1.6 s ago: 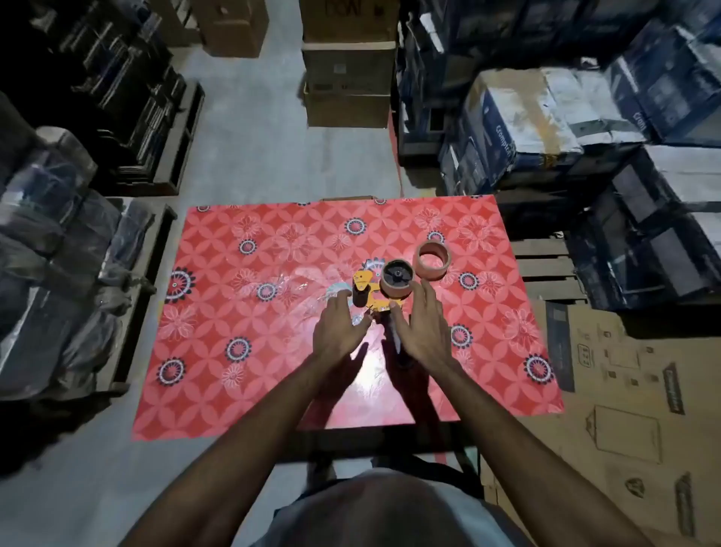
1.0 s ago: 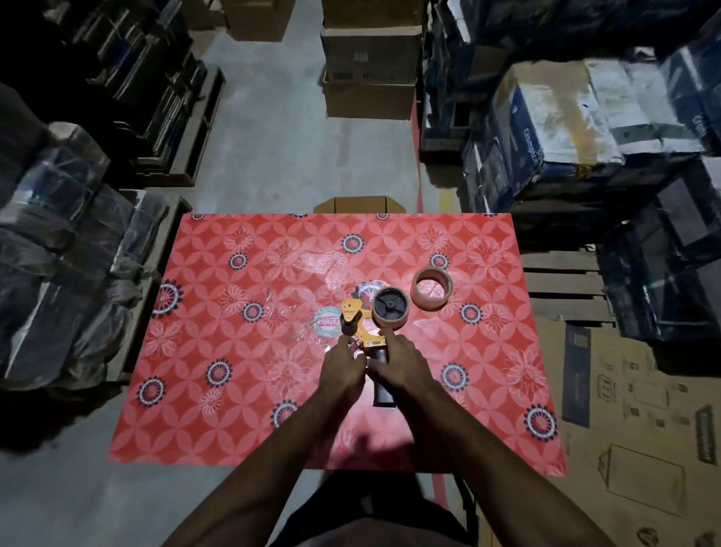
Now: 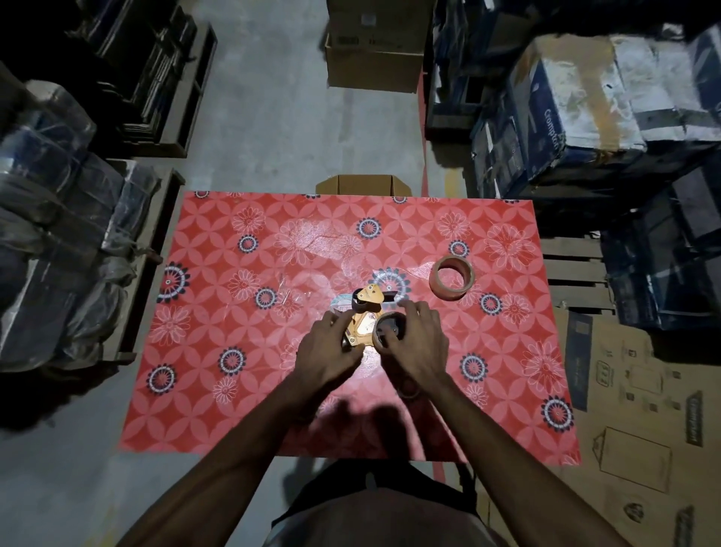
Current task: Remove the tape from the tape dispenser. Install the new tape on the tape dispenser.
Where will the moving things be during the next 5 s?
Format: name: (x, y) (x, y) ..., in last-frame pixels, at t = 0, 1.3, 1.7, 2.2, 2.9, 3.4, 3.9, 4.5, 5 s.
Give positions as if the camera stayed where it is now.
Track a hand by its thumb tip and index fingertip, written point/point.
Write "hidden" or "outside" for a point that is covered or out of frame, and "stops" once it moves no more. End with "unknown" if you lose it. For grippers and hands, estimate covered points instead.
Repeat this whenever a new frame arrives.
yellow tape dispenser with black handle: (363, 325) (365, 326) (365, 326) (367, 323) (370, 326) (375, 325) (380, 327) (377, 346) (377, 346)
thin, nearly empty brown tape roll: (391, 334) (387, 334) (387, 332) (391, 300) (456, 338) (474, 334) (481, 341) (493, 352) (493, 352)
full glossy tan tape roll: (452, 277) (452, 277) (452, 277) (452, 277) (452, 277) (452, 277) (452, 277) (438, 258) (428, 311)
left hand: (361, 347)/(356, 312) (366, 349)/(369, 319) (365, 349)/(362, 329) (365, 349)/(363, 327) (366, 349)/(371, 321) (386, 357)/(376, 324) (387, 337)/(380, 314) (431, 297)/(410, 260) (448, 340)/(436, 294)
right hand: (388, 329)/(400, 308) (386, 350)/(378, 320) (382, 337)/(379, 317) (384, 319)/(382, 285) (447, 337)/(451, 318) (464, 349)/(472, 314) (454, 307)/(455, 286) (452, 268)/(446, 248) (440, 305)/(428, 296)

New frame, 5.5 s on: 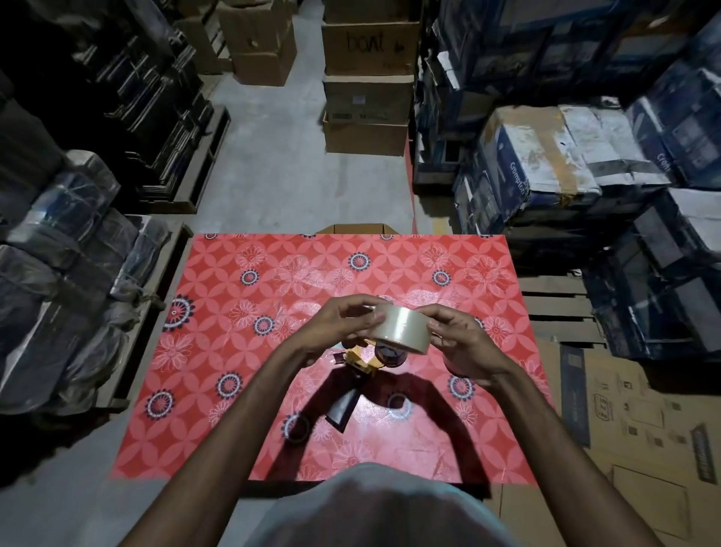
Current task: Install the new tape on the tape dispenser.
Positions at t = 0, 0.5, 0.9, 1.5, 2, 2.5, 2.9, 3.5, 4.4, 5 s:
full glossy tan tape roll: (400, 328) (408, 347) (409, 343) (401, 328) (397, 337) (398, 343) (398, 344) (394, 362) (396, 349) (396, 340)
left hand: (383, 313)/(388, 308) (394, 330)/(389, 336) (393, 329)/(400, 329) (381, 324)/(378, 323) (376, 332)/(376, 340) (367, 339)/(371, 346) (352, 343)/(370, 340) (366, 363)/(368, 357) (360, 343)/(364, 342) (353, 334)/(355, 336)
right hand: (427, 323)/(411, 315) (394, 347)/(402, 342) (407, 340)/(411, 336) (396, 328)/(404, 327) (390, 339)/(400, 340) (394, 347)/(403, 346) (393, 355)/(405, 351) (385, 386)/(396, 331) (398, 372)/(387, 325) (404, 359)/(391, 318)

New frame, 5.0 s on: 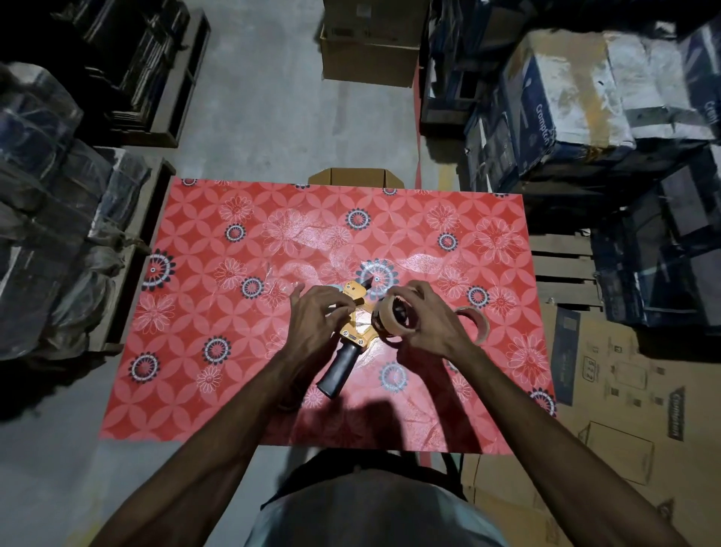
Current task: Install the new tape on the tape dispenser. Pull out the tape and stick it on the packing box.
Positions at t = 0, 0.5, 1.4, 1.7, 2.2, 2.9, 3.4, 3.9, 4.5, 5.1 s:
full glossy tan tape roll: (397, 316) (390, 304) (389, 311) (386, 313) (385, 315) (384, 312) (384, 318) (386, 314) (371, 293) (362, 292)
left hand: (349, 307)/(352, 309) (345, 308)/(351, 311) (333, 320)/(337, 324) (330, 314)/(335, 317) (328, 313)/(333, 326) (334, 312)/(335, 317) (332, 315)/(325, 327) (330, 321)/(331, 327) (327, 326)/(322, 339) (330, 327)/(331, 338)
right hand: (403, 336)/(392, 290) (387, 326)/(386, 275) (393, 332)/(379, 284) (395, 335)/(379, 287) (386, 339)/(377, 290) (389, 349)/(374, 291) (396, 346)/(373, 299) (343, 354)/(376, 341) (361, 361)/(363, 320) (373, 356)/(362, 313)

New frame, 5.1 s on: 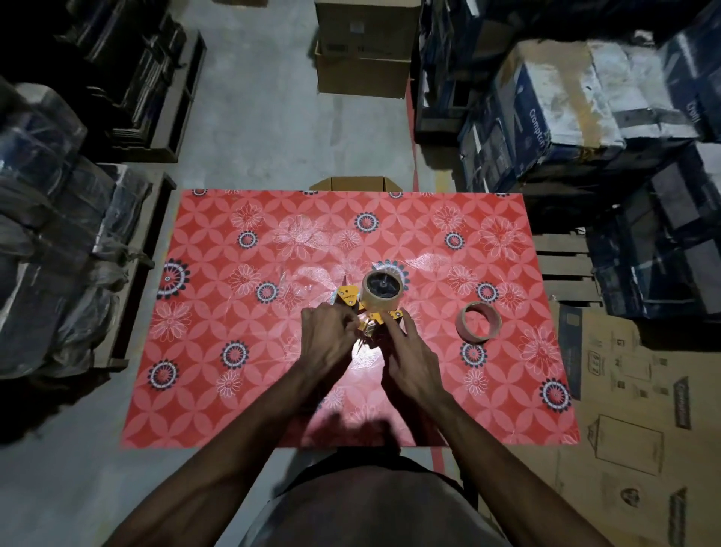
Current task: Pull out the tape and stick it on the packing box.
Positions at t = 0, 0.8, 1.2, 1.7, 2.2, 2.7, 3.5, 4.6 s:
yellow tape dispenser with black handle: (372, 317) (387, 330) (382, 342) (391, 334) (389, 343) (396, 350) (403, 361) (422, 362)
left hand: (352, 325)/(354, 335) (369, 310)/(368, 307) (358, 313)/(359, 311) (354, 296)/(365, 299) (361, 285)/(364, 283) (342, 284)/(344, 285) (348, 309)/(353, 313) (421, 347)/(416, 341)
right hand: (395, 352)/(383, 310) (391, 356)/(395, 325) (391, 368)/(390, 332) (406, 363)/(406, 326) (406, 375)/(405, 336) (420, 384)/(415, 345) (430, 396)/(427, 356) (443, 393)/(445, 351)

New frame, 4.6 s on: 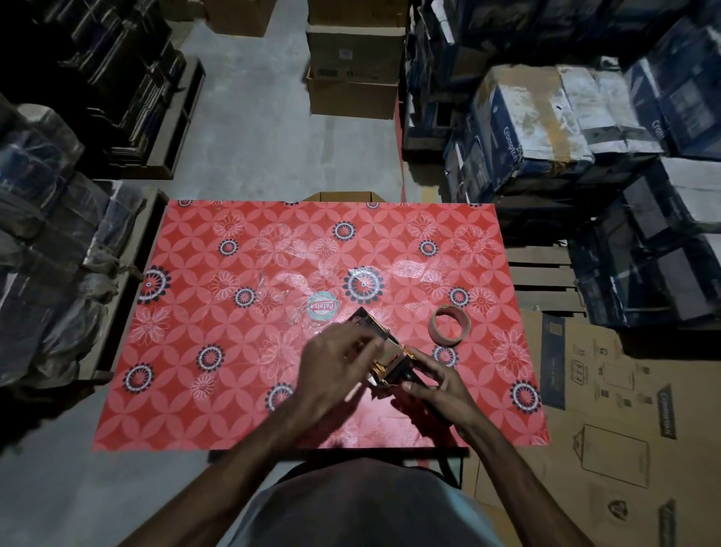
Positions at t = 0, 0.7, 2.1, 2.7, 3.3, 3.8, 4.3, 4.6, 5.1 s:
yellow tape dispenser with black handle: (386, 360) (379, 364) (369, 335) (366, 326) (350, 333) (348, 331) (345, 315) (341, 305) (345, 316)
full glossy tan tape roll: hidden hidden (378, 297) (373, 285) (352, 296) (343, 300) (346, 284) (345, 278) (346, 297)
left hand: (378, 340)/(376, 336) (349, 320)/(356, 318) (324, 324)/(334, 352) (332, 346)/(338, 349) (314, 316)/(315, 315) (314, 310)/(316, 308) (306, 288)/(308, 292) (298, 286)/(302, 293) (287, 286)/(288, 290)
right hand: (406, 389)/(409, 349) (389, 374)/(397, 374) (386, 359)/(387, 340) (392, 350)/(384, 329) (386, 357)/(365, 338) (382, 378)/(359, 335) (391, 357)/(357, 316) (374, 334)/(357, 314) (376, 348)/(359, 324)

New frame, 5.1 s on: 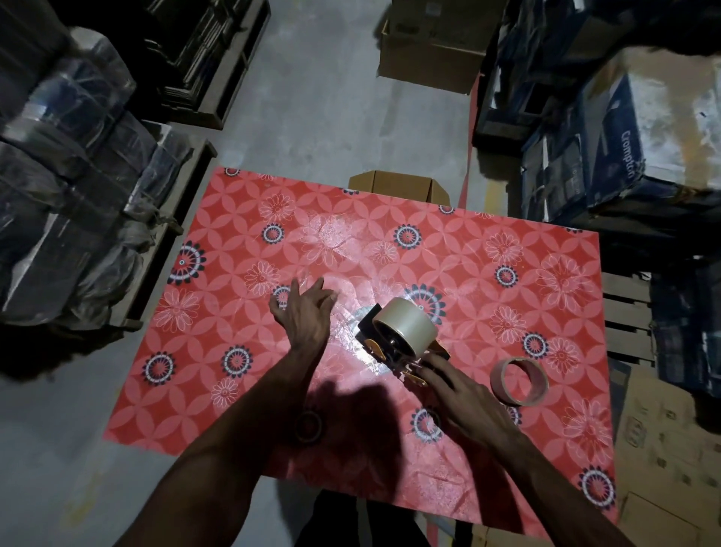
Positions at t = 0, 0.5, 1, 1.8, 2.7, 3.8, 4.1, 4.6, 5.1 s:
yellow tape dispenser with black handle: (400, 352) (396, 356) (397, 358) (402, 365) (441, 404) (414, 377) (423, 383) (410, 366) (448, 375)
full glossy tan tape roll: (404, 328) (399, 332) (387, 332) (391, 342) (429, 379) (399, 354) (409, 363) (400, 349) (443, 349)
left hand: (333, 293)/(333, 297) (342, 313)/(346, 286) (351, 319)/(343, 287) (351, 334)/(359, 304) (393, 394)/(394, 354) (388, 390)/(396, 353) (387, 391)/(391, 343) (381, 391)/(382, 326) (379, 390)/(380, 325)
right hand: (432, 401)/(415, 366) (430, 408)/(414, 368) (430, 401)/(410, 358) (444, 408)/(414, 368) (522, 447)/(463, 401) (454, 399)/(421, 375) (459, 409)/(427, 382) (420, 392)/(415, 368) (482, 410)/(461, 377)

